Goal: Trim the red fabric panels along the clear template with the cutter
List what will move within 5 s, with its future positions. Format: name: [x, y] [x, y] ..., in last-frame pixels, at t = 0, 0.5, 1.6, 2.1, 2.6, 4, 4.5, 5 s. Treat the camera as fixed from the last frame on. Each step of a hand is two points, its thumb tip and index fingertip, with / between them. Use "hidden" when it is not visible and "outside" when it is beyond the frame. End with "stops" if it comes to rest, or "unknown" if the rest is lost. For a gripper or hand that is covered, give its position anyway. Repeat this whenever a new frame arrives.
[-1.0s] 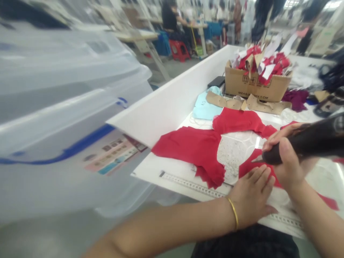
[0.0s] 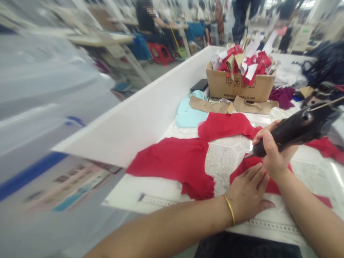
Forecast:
black handheld electric cutter: [290, 131] [292, 137] [314, 127] [315, 128] [321, 128] outside [320, 172] [304, 173]
left hand: [277, 208]/[268, 176] [277, 202]/[270, 176] [272, 198]/[265, 169] [273, 198]/[264, 168] [274, 199]/[265, 168] [266, 184]/[263, 165] [256, 167]/[263, 166] [263, 172]/[266, 164]
right hand: [259, 130]/[265, 132] [256, 139]/[268, 130] [279, 125]/[287, 126] [283, 126]/[288, 130] [285, 125]/[286, 133] [316, 123]/[322, 128] [286, 167]/[288, 158] [259, 174]/[264, 168]

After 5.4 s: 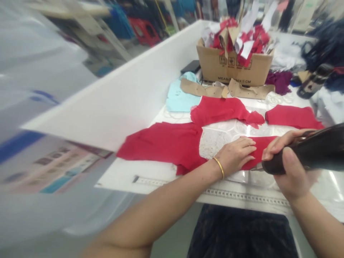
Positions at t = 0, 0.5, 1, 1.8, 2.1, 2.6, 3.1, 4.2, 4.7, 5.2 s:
black handheld electric cutter: [311, 151] [329, 150] outside outside outside outside outside outside hidden hidden
red fabric panel: [259, 150] [259, 150] [259, 150] [259, 150] [259, 150] [259, 150] [259, 150] [259, 150] [265, 167] [220, 149]
left hand: [253, 155]/[257, 152] [255, 155]/[257, 153] [258, 159]/[262, 156] [261, 165]/[267, 159] [273, 181]/[278, 167] [281, 192]/[287, 166] [280, 191]/[286, 165] [235, 149]/[230, 148] [232, 155]/[228, 158] [197, 122]/[201, 120]
right hand: [281, 147]/[282, 140] [304, 144]/[313, 132] [319, 146]/[331, 135] [326, 148]/[333, 140] [343, 150]/outside outside outside outside unknown

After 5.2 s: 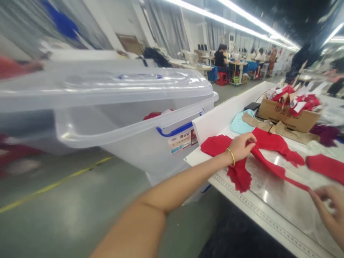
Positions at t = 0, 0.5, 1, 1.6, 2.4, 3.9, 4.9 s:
red fabric panel: [271, 166] [230, 153] [238, 153] stops
red fabric panel: [326, 166] [326, 166] [326, 166] [326, 166] [341, 173] [309, 204] [308, 206]
left hand: [251, 144]/[254, 144] [212, 144]/[216, 144] [229, 147]/[227, 147] [299, 168]/[307, 166] [318, 166]/[313, 169] [281, 185]/[281, 189] [298, 172]/[295, 175]
right hand: [305, 185]/[310, 192] [259, 183]/[262, 186] [316, 190]/[317, 189] [339, 186]/[340, 176] [330, 188]/[324, 178] unknown

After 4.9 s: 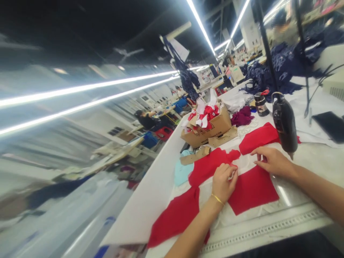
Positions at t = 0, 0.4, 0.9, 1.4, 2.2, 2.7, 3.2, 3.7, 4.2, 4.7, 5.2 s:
black handheld electric cutter: [285, 125] [285, 125] [285, 125] [285, 125] [285, 125] [258, 126] [267, 116] [272, 125] stops
sheer red mesh panel: [210, 163] [239, 179] [239, 182] [247, 211] [254, 192] [238, 188] stops
left hand: [234, 169]/[237, 172] [239, 178]/[240, 178] [211, 188]/[216, 188] [234, 200]/[230, 210] [237, 180]/[233, 183] [276, 194]/[273, 170] [281, 185]/[275, 164] [270, 166]/[270, 158] [267, 167]/[272, 165] stops
right hand: [256, 161]/[249, 156] [247, 175]/[244, 180] [263, 175]/[262, 181] [283, 166]/[288, 176] [278, 150]/[279, 152] [251, 142]/[254, 129] [256, 129]/[270, 123] [269, 131]/[283, 109] [259, 155]/[252, 154] [275, 148]/[280, 152] [269, 150]/[275, 151]

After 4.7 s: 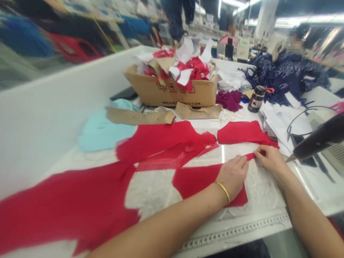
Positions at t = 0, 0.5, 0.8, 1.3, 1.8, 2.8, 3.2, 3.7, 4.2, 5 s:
black handheld electric cutter: [320, 138] [320, 138] [320, 138] [320, 138] [320, 138] [320, 138] [320, 138] [291, 124] [294, 123] [298, 127]
left hand: [240, 166]/[246, 168] [240, 167]/[247, 166] [240, 166]/[246, 166] [241, 166]/[246, 168] [240, 166]/[246, 168] [241, 166]/[247, 166] [245, 166]/[247, 166] [251, 172]/[254, 162] [253, 169]/[255, 160] [247, 166]/[256, 161]
right hand: [255, 152]/[258, 157] [251, 153]/[255, 156] [251, 153]/[254, 154] [254, 152]/[255, 151] [256, 153]/[254, 151] [258, 154]/[255, 148] [267, 155]/[288, 152] [264, 133]/[270, 129] [269, 126]/[283, 126] [271, 127]/[284, 127]

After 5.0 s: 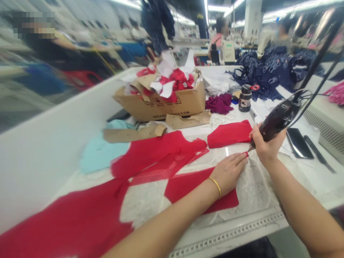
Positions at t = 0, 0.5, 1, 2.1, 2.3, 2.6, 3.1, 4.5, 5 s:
black handheld electric cutter: [276, 121] [274, 121] [274, 120] [273, 156] [273, 168] [272, 177] [272, 175] [166, 218] [190, 214]
left hand: [240, 167]/[249, 160] [240, 166]/[248, 160] [241, 166]/[248, 160] [229, 224]/[231, 191] [230, 223]/[232, 189] [231, 224]/[233, 189] [180, 204]/[205, 187] [173, 210]/[194, 199] [169, 210]/[189, 201]

